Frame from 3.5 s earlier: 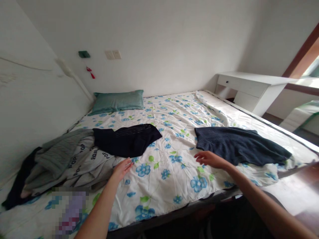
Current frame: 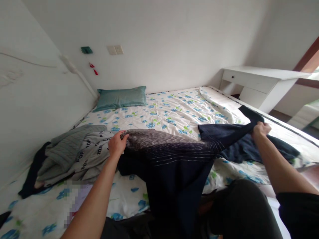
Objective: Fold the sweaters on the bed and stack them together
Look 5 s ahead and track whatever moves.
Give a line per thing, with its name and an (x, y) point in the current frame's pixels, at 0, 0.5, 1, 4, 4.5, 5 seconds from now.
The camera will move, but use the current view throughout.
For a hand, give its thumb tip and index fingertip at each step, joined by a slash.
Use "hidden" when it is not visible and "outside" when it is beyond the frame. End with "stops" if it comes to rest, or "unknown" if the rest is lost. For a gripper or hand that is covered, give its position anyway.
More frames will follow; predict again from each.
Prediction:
navy sweater with speckled gray yoke: (174, 166) (182, 167) (182, 169) (183, 171) stops
left hand: (127, 135)/(124, 132) (144, 163)/(148, 154) (137, 166)/(134, 165) (90, 156)/(101, 150) unknown

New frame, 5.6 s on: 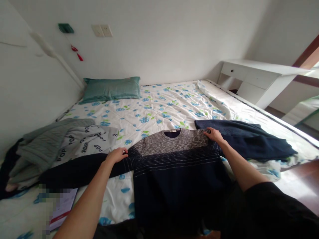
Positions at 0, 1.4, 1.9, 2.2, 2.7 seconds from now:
navy sweater with speckled gray yoke: (176, 167) (178, 167) (179, 168) (177, 164) (173, 149)
left hand: (128, 156)/(127, 154) (148, 183)/(139, 192) (138, 153)/(137, 148) (135, 146)/(130, 141) (125, 120)/(119, 120)
right hand: (204, 132)/(207, 129) (213, 165)/(221, 169) (211, 135)/(208, 133) (208, 132)/(208, 129) (210, 109)/(211, 108)

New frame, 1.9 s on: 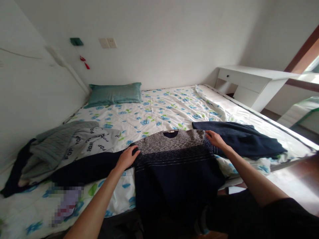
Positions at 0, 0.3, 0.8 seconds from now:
navy sweater with speckled gray yoke: (176, 166) (175, 163) (172, 149)
left hand: (139, 151)/(138, 147) (136, 145)/(132, 142) (127, 122)/(122, 122)
right hand: (206, 135)/(204, 133) (204, 132)/(205, 130) (206, 111)/(207, 110)

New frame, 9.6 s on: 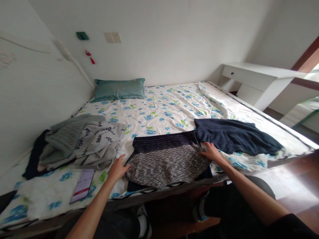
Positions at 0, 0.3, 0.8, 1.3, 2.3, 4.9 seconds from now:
navy sweater with speckled gray yoke: (168, 158) (166, 158) (166, 158) (166, 157) (169, 158) (234, 134)
left hand: (133, 163)/(130, 156) (153, 152)/(154, 144) (144, 150)/(140, 145) unknown
right hand: (201, 152)/(202, 144) (185, 147)/(183, 139) (188, 141)/(188, 136) (195, 136)/(196, 135) (208, 158)/(210, 154) unknown

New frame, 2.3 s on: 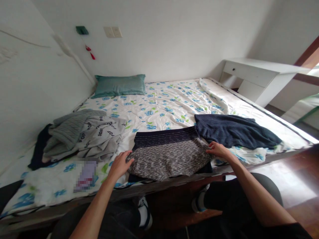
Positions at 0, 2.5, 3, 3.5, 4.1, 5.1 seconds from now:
navy sweater with speckled gray yoke: (168, 151) (233, 127) stops
light gray sweater with POP lettering: (101, 136) (101, 136) (101, 136) (100, 134) (101, 128) (161, 149)
left hand: (134, 158)/(133, 153) (201, 135)/(196, 130) (140, 143)/(138, 140) (103, 142)/(98, 140) (111, 125)/(112, 127) (141, 155)/(140, 156)

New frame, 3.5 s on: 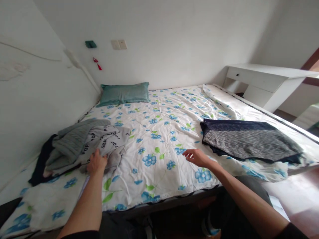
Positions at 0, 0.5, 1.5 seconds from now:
light gray sweater with POP lettering: (106, 146) (106, 141) (170, 164)
left hand: (108, 154)/(103, 152) (117, 137)/(118, 139) (147, 168)/(146, 169)
right hand: (187, 160)/(183, 158) (178, 159)/(177, 159) (206, 138)/(206, 130)

